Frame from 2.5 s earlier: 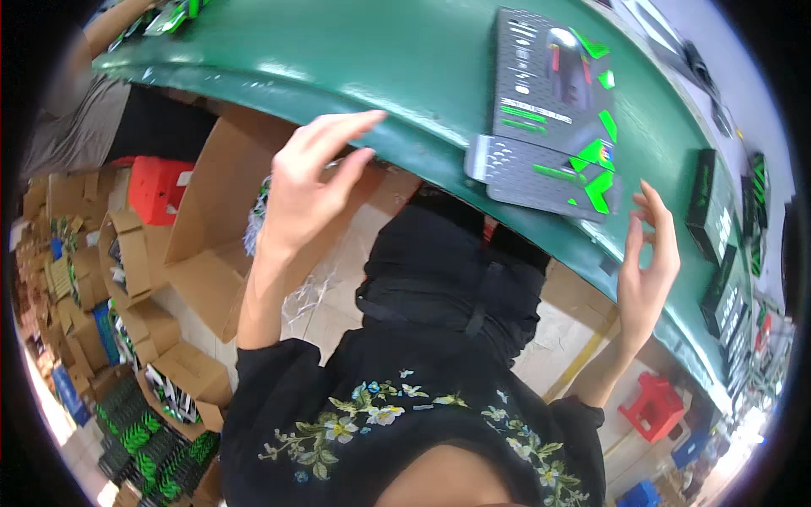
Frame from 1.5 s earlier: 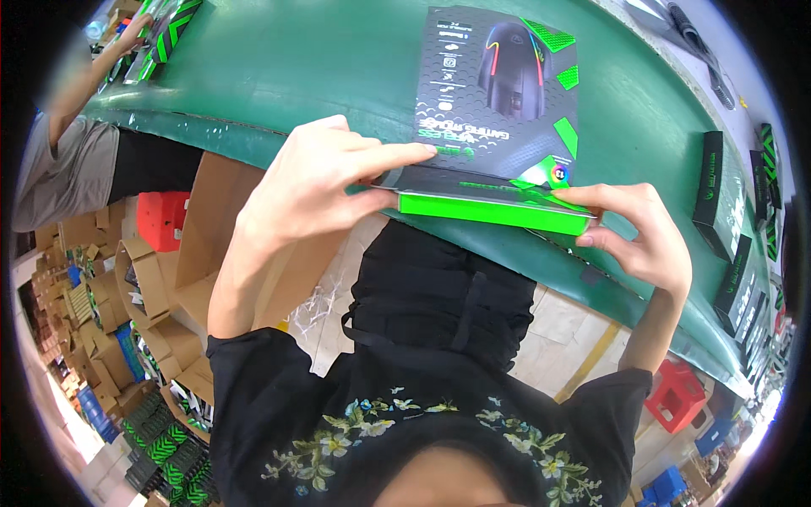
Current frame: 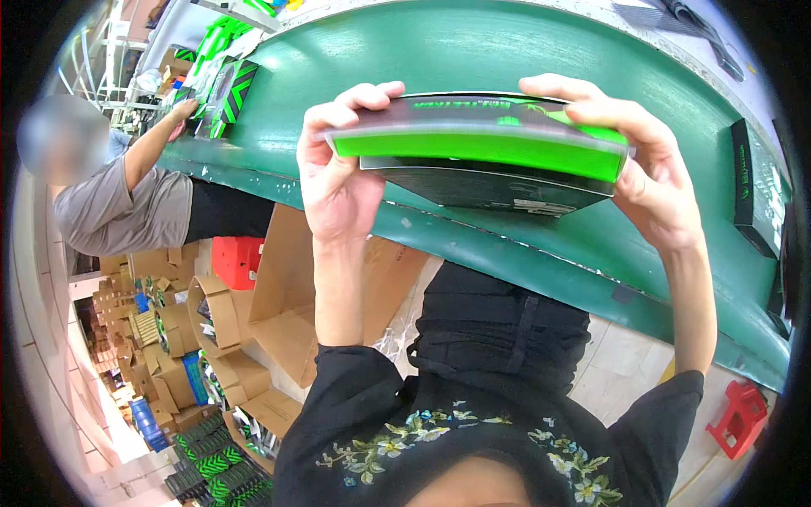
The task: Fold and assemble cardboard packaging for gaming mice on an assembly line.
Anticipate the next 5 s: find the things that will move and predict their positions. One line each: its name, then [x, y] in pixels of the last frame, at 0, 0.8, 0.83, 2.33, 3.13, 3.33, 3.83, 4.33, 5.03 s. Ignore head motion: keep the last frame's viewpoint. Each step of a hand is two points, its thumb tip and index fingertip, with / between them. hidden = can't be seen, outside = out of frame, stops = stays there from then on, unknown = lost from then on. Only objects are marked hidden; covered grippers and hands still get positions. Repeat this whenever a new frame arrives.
black and green gaming mouse box: [479, 152] [507, 160] [510, 159] [547, 154] [728, 230] stops
black and green gaming mouse box: [228, 99] [228, 99] [228, 99] [228, 99] [264, 99] [325, 118] [467, 131] [454, 132] [470, 137]
left hand: [345, 147]/[347, 119] [426, 178]/[393, 149] [429, 174]/[394, 146] [498, 174]/[381, 80] [310, 130]/[296, 110] [398, 163]/[389, 128] [509, 233]/[496, 166] [353, 165]/[338, 135] [399, 185]/[389, 173]
right hand: [634, 167]/[564, 89] [619, 202]/[594, 141] [618, 201]/[595, 140] [620, 178]/[667, 71] [674, 114]/[658, 77] [577, 164]/[568, 130] [553, 176]/[549, 165] [513, 219]/[515, 204] [561, 184]/[563, 177]

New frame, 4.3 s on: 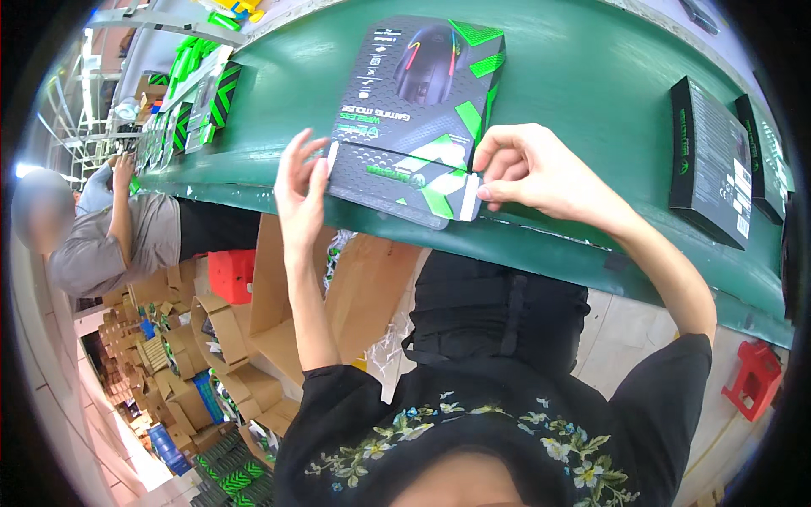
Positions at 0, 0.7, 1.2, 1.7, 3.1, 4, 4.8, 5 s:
black and green gaming mouse box: [416, 114] [431, 116] [440, 117] [448, 118] [486, 123] [496, 125] [470, 106] [462, 93]
left hand: [326, 161]/[308, 135] [372, 175]/[361, 164] [376, 171]/[363, 164] [379, 172]/[368, 171] [290, 242]/[286, 240] [400, 193]/[446, 159] [273, 120]/[320, 71] [296, 91]/[301, 39]
right hand: [487, 192]/[489, 177] [533, 151]/[535, 143] [534, 147]/[540, 141] [539, 147]/[548, 141] [435, 324]/[408, 309] [595, 183]/[559, 150] [640, 72]/[582, 19] [625, 52]/outside

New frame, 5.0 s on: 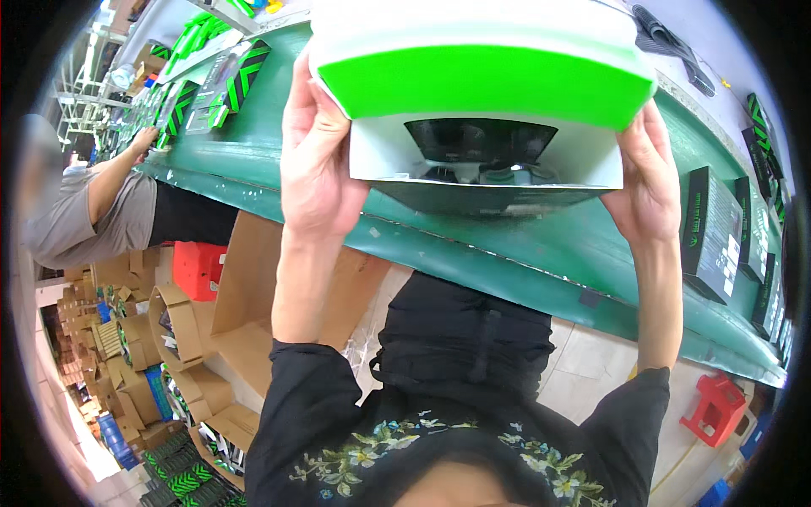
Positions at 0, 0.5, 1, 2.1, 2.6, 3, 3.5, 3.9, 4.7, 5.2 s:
black and green gaming mouse box: [482, 127] [488, 131] [511, 130] [552, 134] [552, 144] [559, 147] [550, 156] [558, 157] [572, 159] [578, 158]
left hand: [323, 90]/[337, 37] [375, 147]/[377, 114] [412, 195]/[420, 114] [406, 147]/[413, 78] [423, 153]/[428, 87] [445, 137]/[448, 77] [458, 172]/[472, 111] [481, 189]/[444, 66] [457, 182]/[470, 84] [573, 213]/[555, 166]
right hand: [637, 117]/[595, 56] [641, 134]/[581, 116] [615, 165]/[596, 111] [659, 162]/[613, 119] [646, 182]/[630, 122] [633, 178]/[640, 125] [655, 200]/[654, 150] [649, 215]/[644, 164] [674, 197]/[660, 111] [601, 205]/[648, 144]

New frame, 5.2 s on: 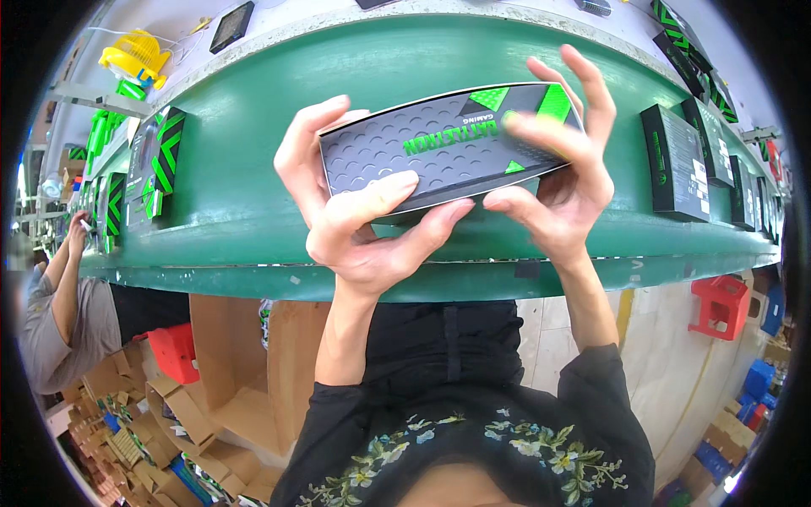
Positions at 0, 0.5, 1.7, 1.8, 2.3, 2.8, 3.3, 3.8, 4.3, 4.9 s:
black and green gaming mouse box: [450, 150] [463, 146] [592, 140] [609, 139] [622, 151] stops
black and green gaming mouse box: [157, 165] [157, 165] [157, 165] [152, 168] [194, 167] [328, 168] [343, 172] [350, 173] [361, 178] [361, 178]
white adhesive backing strip: hidden hidden hidden hidden hidden hidden [293, 252] [293, 252] [272, 303] hidden
white adhesive backing strip: hidden hidden hidden hidden hidden [419, 190] [435, 201] [437, 213] [513, 281] hidden
left hand: [465, 202]/[416, 173] [475, 203]/[429, 180] [286, 159]/[220, 117] [209, 186]/[166, 162] [250, 178]/[230, 156] [411, 260]/[411, 199] [289, 244]/[281, 231] [287, 236]/[280, 233] [269, 284]/[260, 289] [234, 321]/[233, 326]
right hand: [488, 186]/[518, 107] [496, 190]/[514, 143] [636, 52]/[628, 30] [647, 44]/[649, 24] [482, 121]/[471, 95] [423, 187]/[413, 170] [433, 180]/[436, 175] [435, 190]/[441, 187] [527, 263]/[536, 252] [373, 359]/[346, 355]

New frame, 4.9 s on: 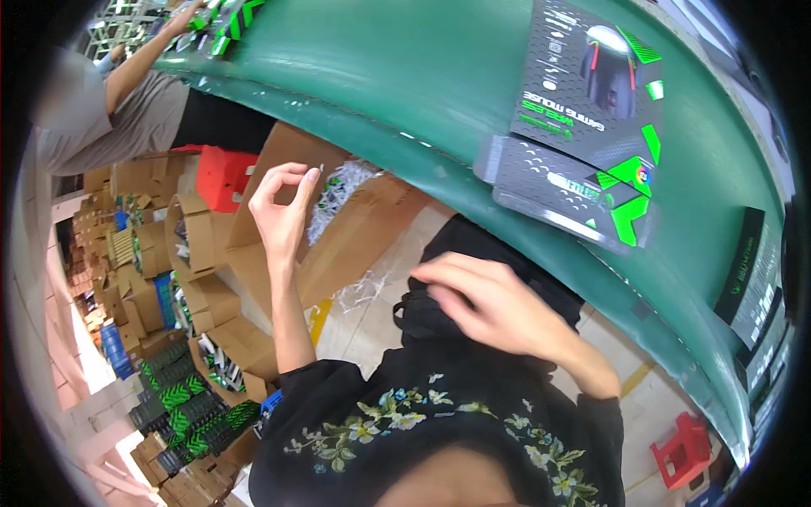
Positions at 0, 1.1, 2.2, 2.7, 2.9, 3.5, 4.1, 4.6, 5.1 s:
black and green gaming mouse box: [587, 120] [571, 106] [603, 70] [622, 94] [624, 92] [645, 126] [654, 137] [661, 139] [655, 157]
left hand: [310, 174]/[305, 179] outside outside [460, 2]/outside [476, 5]/outside [489, 56]/[517, 52] [565, 131]/[573, 60] [599, 121]/[597, 58] [543, 138]/[603, 95]
right hand: [446, 293]/[424, 273] [712, 133]/[674, 66] [731, 130]/[684, 58] [743, 150]/[706, 78] [743, 148]/[701, 80] [739, 206]/[723, 175] [723, 224]/[736, 172] [713, 199]/[740, 160] [734, 260]/[750, 185]

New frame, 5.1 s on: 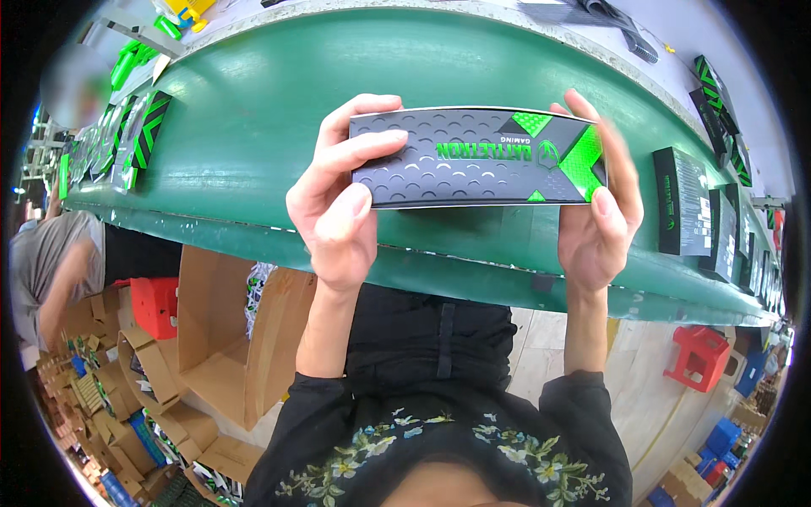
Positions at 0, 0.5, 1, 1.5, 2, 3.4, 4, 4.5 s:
black and green gaming mouse box: [475, 158] [488, 135] [613, 184] [652, 189] stops
black and green gaming mouse box: [142, 137] [142, 137] [142, 137] [147, 130] [262, 126] [380, 159] [398, 158] [398, 158]
white adhesive backing strip: hidden hidden hidden hidden hidden [312, 237] [223, 276] hidden
white adhesive backing strip: hidden hidden hidden hidden hidden [476, 201] [243, 288] hidden
left hand: [355, 201]/[399, 135] [499, 167]/[415, 89] [321, 149]/[290, 100] [149, 176]/[131, 165] [329, 164]/[315, 145] [298, 218]/[296, 216] [216, 291]/[211, 285] [306, 242]/[318, 209]
right hand: [605, 199]/[592, 122] [517, 158]/[598, 85] [674, 110]/[658, 92] [511, 154]/[506, 130] [497, 160]/[493, 141] [498, 202]/[506, 191] [262, 301]/[249, 288] [556, 189]/[521, 148]

